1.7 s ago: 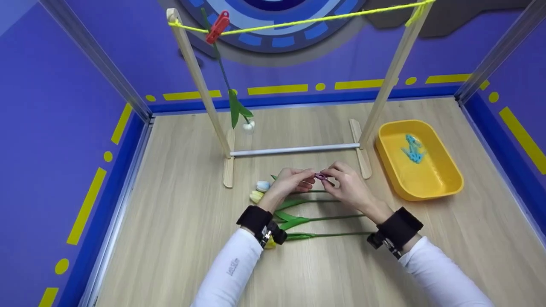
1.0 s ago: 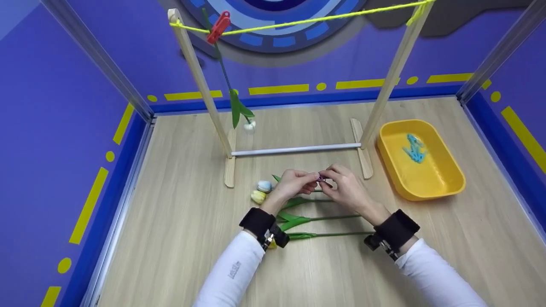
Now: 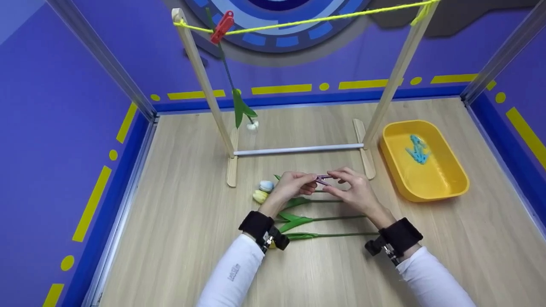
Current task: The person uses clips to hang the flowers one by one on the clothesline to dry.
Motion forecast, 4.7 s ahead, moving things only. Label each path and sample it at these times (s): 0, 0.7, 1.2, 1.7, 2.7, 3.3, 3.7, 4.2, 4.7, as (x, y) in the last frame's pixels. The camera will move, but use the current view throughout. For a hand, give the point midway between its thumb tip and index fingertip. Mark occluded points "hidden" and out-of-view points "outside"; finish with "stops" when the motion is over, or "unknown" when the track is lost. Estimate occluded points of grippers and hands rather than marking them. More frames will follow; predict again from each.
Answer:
purple clothespin: (323, 179) (324, 179) (329, 178) (339, 175) (342, 177) (343, 178) (344, 179) (348, 177) (349, 176)
light blue tulip: (309, 191) (309, 191) (309, 191) (309, 191) (308, 191) (309, 191) (310, 189) (308, 185) (299, 171)
left hand: (320, 182) (320, 181) (317, 179) (319, 187) (316, 192) (315, 194) (318, 194) (314, 190) (308, 176)
right hand: (329, 184) (332, 185) (339, 184) (347, 182) (351, 183) (354, 186) (353, 187) (358, 184) (358, 183)

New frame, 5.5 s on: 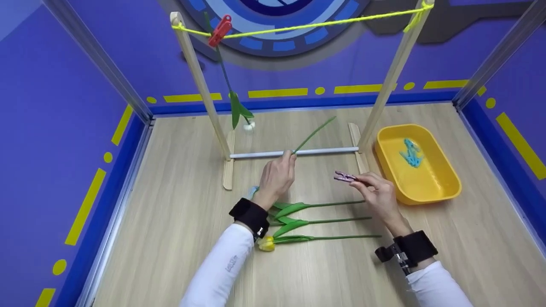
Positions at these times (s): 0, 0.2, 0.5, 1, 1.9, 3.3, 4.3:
purple clothespin: (345, 177) (344, 177) (344, 178) (343, 178) (342, 180) (316, 132) (285, 44)
light blue tulip: (287, 159) (284, 151) (277, 140) (263, 119) (252, 91) (255, 89) (251, 86)
left hand: (295, 163) (291, 156) (286, 143) (271, 123) (262, 98) (265, 96) (261, 94)
right hand: (354, 184) (354, 185) (353, 185) (353, 187) (352, 189) (328, 137) (300, 45)

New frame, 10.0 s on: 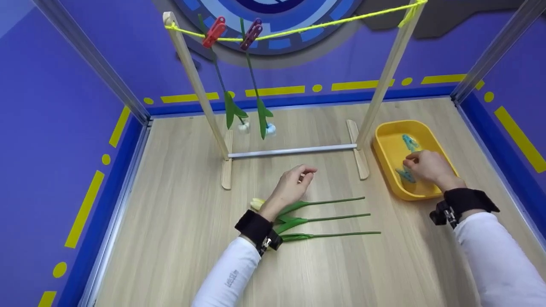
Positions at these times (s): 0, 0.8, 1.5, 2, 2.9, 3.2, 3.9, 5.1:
light blue clothespin: (405, 175) (403, 166) (400, 157) (363, 161) (329, 173) (329, 174) (324, 175) (321, 181)
left hand: (317, 175) (316, 180) (312, 182) (315, 176) (330, 178) (329, 182) (321, 183) (319, 184)
right hand: (405, 165) (402, 175) (400, 147) (367, 151) (335, 166) (335, 167) (335, 174) (330, 185)

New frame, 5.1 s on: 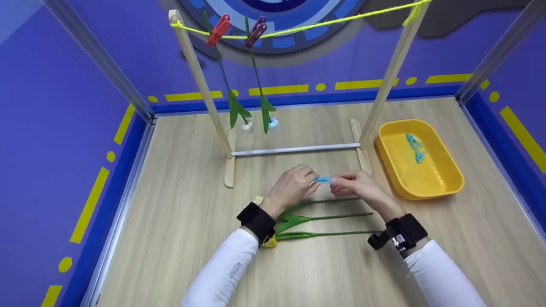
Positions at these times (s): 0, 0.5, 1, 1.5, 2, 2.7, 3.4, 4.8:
light blue clothespin: (323, 180) (331, 176) (338, 175) (340, 173) (338, 176) (340, 177) (347, 174) (359, 163)
pale yellow tulip: (311, 202) (311, 202) (311, 202) (311, 202) (310, 202) (310, 202) (310, 198) (295, 181)
left hand: (322, 182) (316, 185) (309, 200) (308, 205) (308, 206) (308, 206) (310, 204) (294, 190)
right hand: (333, 184) (341, 181) (348, 179) (349, 177) (347, 182) (349, 184) (357, 179) (369, 170)

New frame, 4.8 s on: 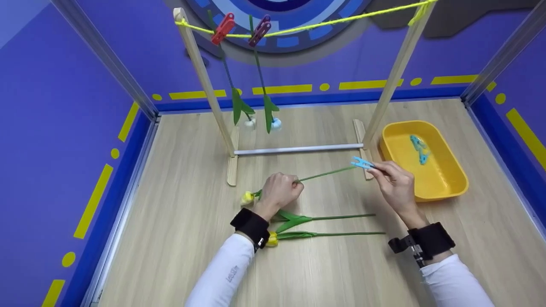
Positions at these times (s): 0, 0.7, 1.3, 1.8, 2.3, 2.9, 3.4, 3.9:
light blue clothespin: (362, 164) (358, 165) (356, 167) (353, 169) (354, 166) (356, 152) (353, 106) (323, 46)
pale yellow tulip: (297, 181) (291, 158) (285, 139) (288, 120) (287, 104) (286, 96) stops
left hand: (296, 189) (295, 168) (294, 145) (296, 126) (295, 110) (296, 103) stops
right hand: (372, 171) (368, 173) (365, 175) (363, 176) (363, 174) (367, 158) (363, 112) (337, 50)

